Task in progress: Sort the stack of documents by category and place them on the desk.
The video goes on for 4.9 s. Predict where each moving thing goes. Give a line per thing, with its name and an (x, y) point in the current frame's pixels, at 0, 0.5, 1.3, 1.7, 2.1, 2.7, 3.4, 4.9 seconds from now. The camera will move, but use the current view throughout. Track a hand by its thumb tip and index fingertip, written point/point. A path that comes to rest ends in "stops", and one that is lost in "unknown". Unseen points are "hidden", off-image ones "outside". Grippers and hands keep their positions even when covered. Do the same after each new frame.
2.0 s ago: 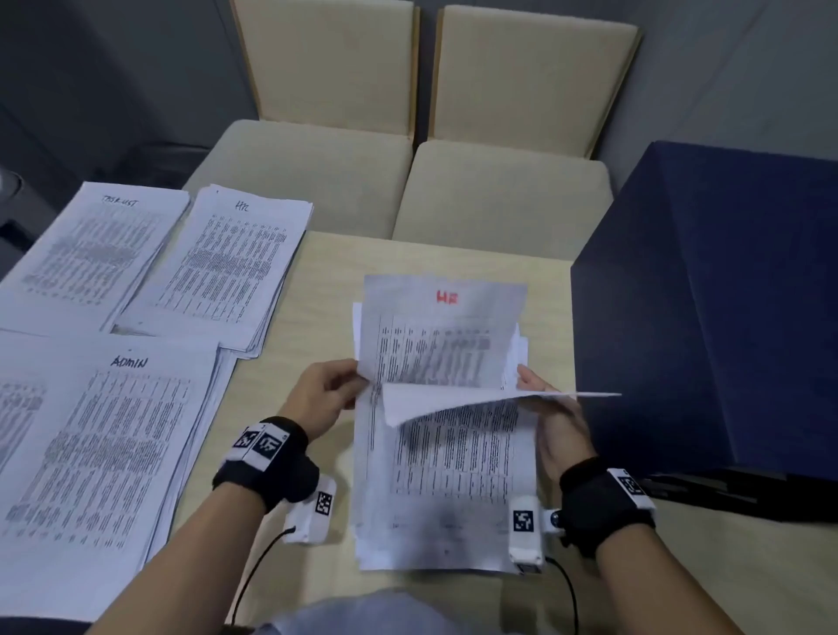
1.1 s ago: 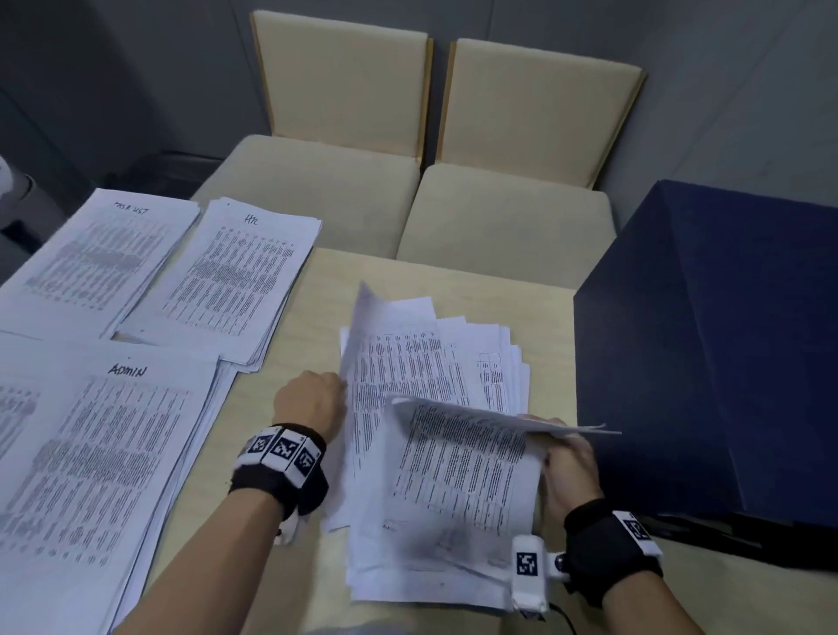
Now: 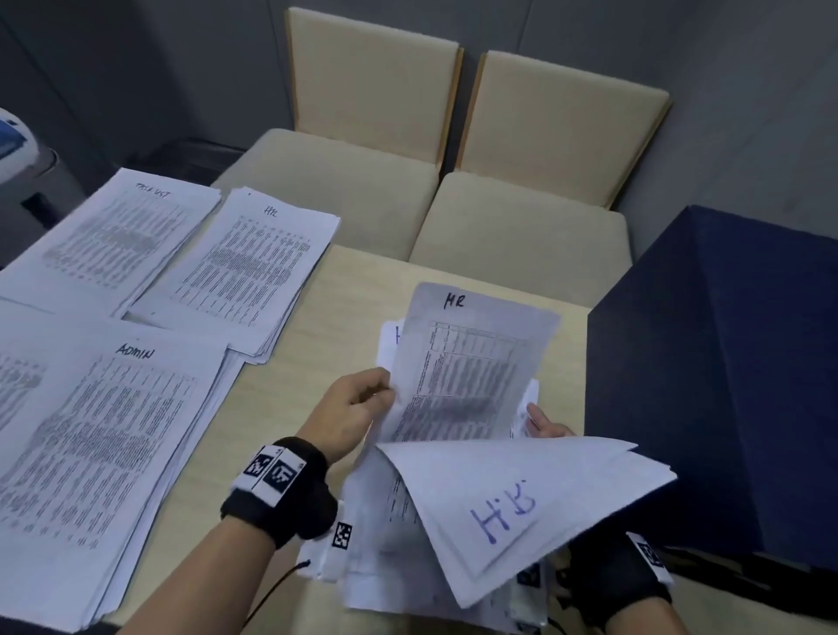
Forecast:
sheets labeled HR: (478, 484) (467, 463) (463, 476) (481, 472) (468, 448) (453, 468) (449, 489) (458, 446)
left hand: (396, 396)/(391, 407) (388, 382)/(373, 401) (374, 401)/(377, 406) (382, 387)/(375, 396) (380, 403)/(363, 414) (374, 448)/(391, 409) (366, 419)/(358, 403) (385, 408)/(380, 381)

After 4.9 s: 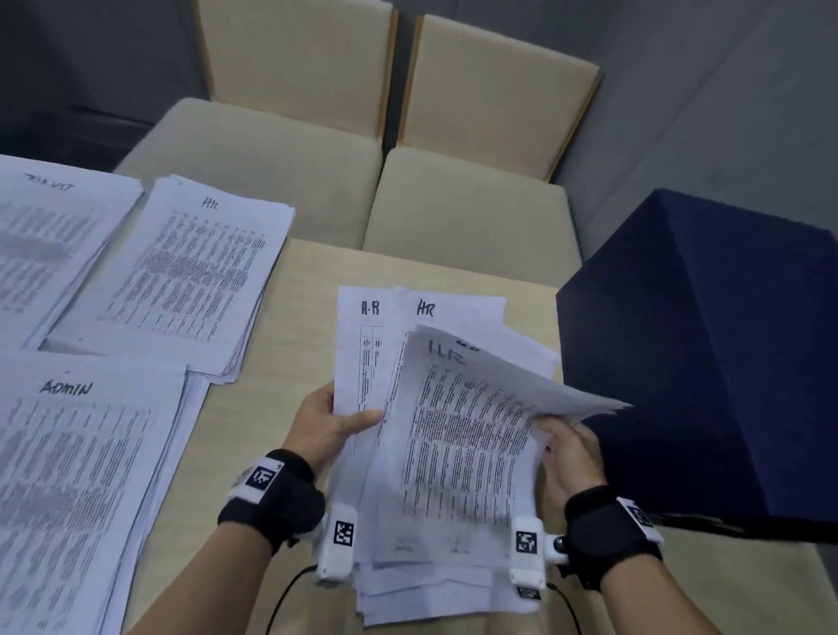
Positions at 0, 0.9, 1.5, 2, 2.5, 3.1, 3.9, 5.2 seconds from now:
sheets labeled HR: (461, 445) (452, 463) (447, 464) (461, 452) (537, 267) (460, 352) (161, 258) (195, 285)
left hand: (384, 418)/(371, 388) (353, 395)/(337, 393) (361, 416)/(380, 416) (348, 396)/(357, 376) (433, 306)/(420, 282) (375, 431)/(367, 419) (50, 297)/(60, 293) (392, 410)/(369, 427)
right hand: (529, 424)/(530, 411) (530, 420)/(536, 407) (527, 416)/(527, 414) (526, 420)/(530, 398) (579, 322)/(592, 331) (496, 430)/(496, 413) (419, 437)/(428, 427) (488, 451)/(505, 438)

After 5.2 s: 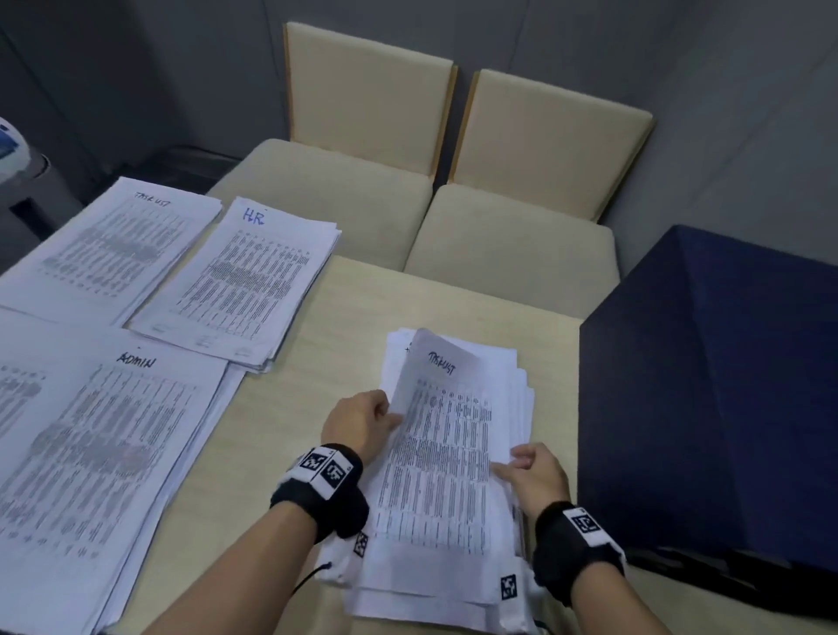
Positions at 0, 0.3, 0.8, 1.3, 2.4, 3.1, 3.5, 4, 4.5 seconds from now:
sheets labeled Task List: (443, 465) (445, 465) (461, 478) (461, 492) (475, 495) (466, 489) (459, 503) (465, 493) (466, 501)
left hand: (400, 411)/(375, 421) (402, 409)/(371, 423) (374, 390)/(347, 420) (366, 426)/(370, 403) (370, 410)/(362, 423) (349, 431)/(349, 431) (344, 406)/(342, 413) (363, 437)/(364, 427) (373, 402)/(352, 424)
right hand: (491, 466)/(510, 457) (512, 474)/(518, 462) (535, 466)/(530, 464) (533, 476)/(530, 471) (542, 467)/(539, 466) (533, 463)/(531, 459) (540, 469)/(545, 467) (538, 466)/(543, 463) (544, 474)/(541, 454)

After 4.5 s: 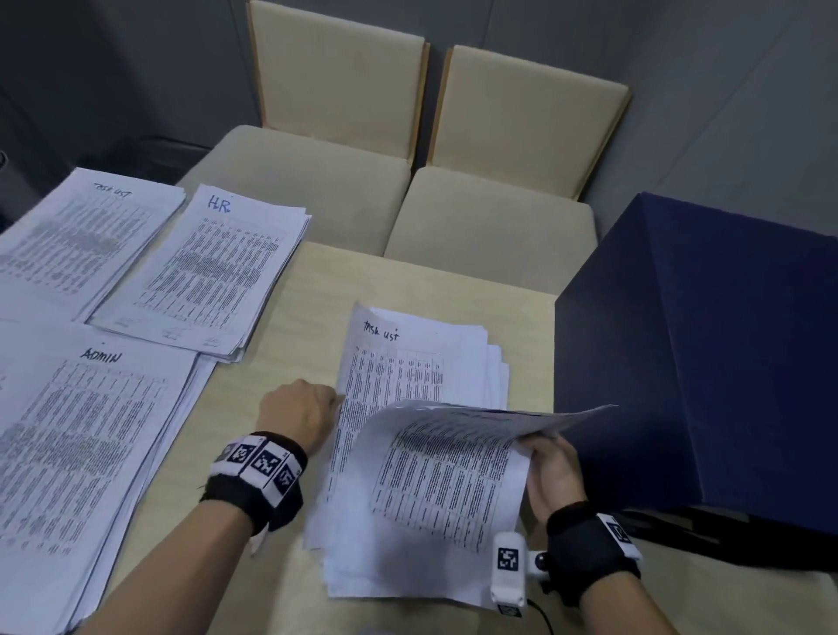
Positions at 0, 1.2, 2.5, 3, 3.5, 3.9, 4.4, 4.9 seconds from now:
sheets labeled Task List: (439, 478) (480, 267) hidden hidden (90, 246) stops
sheets labeled Admin: hidden (356, 383) (356, 383) (356, 383) (356, 383) (390, 419) (416, 429) (420, 448)
left hand: (342, 386)/(323, 409) (379, 320)/(369, 317) unknown
right hand: (516, 448)/(512, 428) (536, 295)/(539, 304) unknown

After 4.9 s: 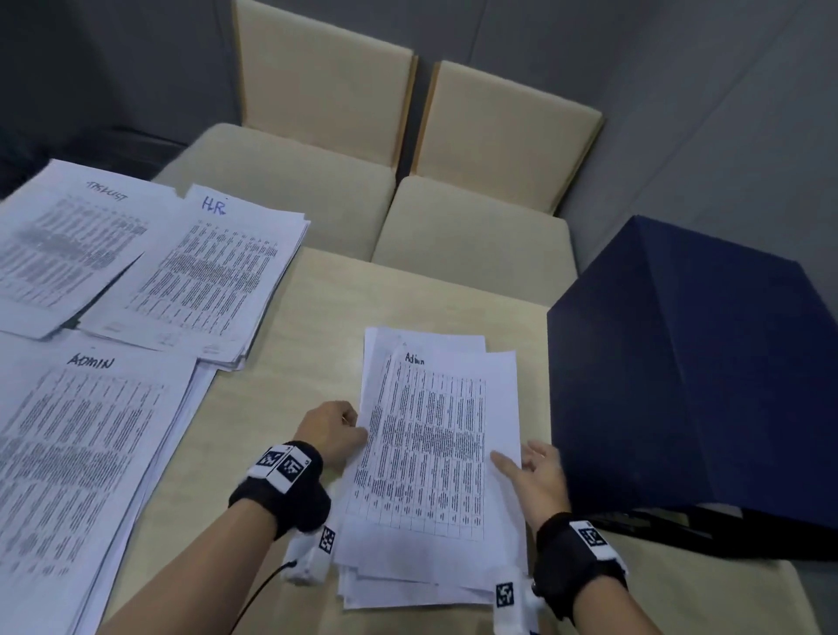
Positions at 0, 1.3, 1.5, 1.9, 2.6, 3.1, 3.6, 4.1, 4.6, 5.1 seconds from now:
sheets labeled Admin: (432, 456) (439, 461) (436, 461) (444, 452) (442, 456) (445, 464) (444, 463) (452, 451) (446, 445) (451, 454)
left hand: (361, 430)/(353, 434) (350, 387)/(340, 401) (368, 399)/(352, 417) (365, 398)/(377, 397) (382, 397)/(393, 402) (364, 400)/(356, 414) (375, 393)/(383, 401) (355, 398)/(343, 411) (369, 407)/(379, 408) (360, 398)/(341, 409)
right hand: (493, 458)/(521, 445) (523, 449)/(520, 442) (503, 417)/(494, 411) (524, 449)/(522, 436) (514, 438)/(510, 433) (524, 455)/(541, 449) (511, 421)/(506, 427) (519, 440)/(549, 446) (519, 444)/(517, 439) (524, 452)/(539, 443)

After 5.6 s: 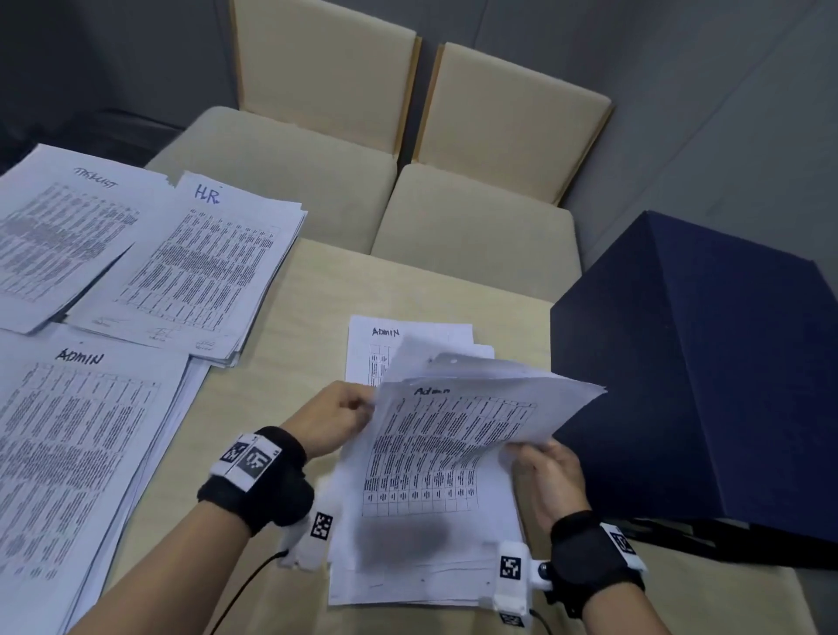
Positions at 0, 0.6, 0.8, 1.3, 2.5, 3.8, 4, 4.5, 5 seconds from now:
sheets labeled Admin: (443, 454) (451, 448) (445, 443) (447, 446) (458, 301) (28, 472) stops
sheet labeled IT: hidden hidden hidden (415, 491) (415, 491) (415, 491) (415, 491) (424, 485) (459, 501)
sheet labeled IT: hidden hidden hidden (436, 360) (436, 360) (436, 360) (436, 360) (436, 360) (360, 447)
left hand: (368, 416)/(400, 416) (346, 381)/(334, 392) (359, 397)/(363, 410) (335, 425)/(365, 397) (373, 395)/(364, 384) (153, 437)/(158, 403) (284, 435)/(287, 407) (353, 444)/(339, 432) (327, 417)/(312, 438)
right hand: (512, 455)/(507, 440) (526, 460)/(533, 457) (519, 452)/(520, 439) (529, 463)/(533, 452) (509, 380)/(512, 355) (403, 502)/(401, 510) (467, 490)/(469, 495) (470, 471)/(489, 453) (522, 493)/(521, 474)

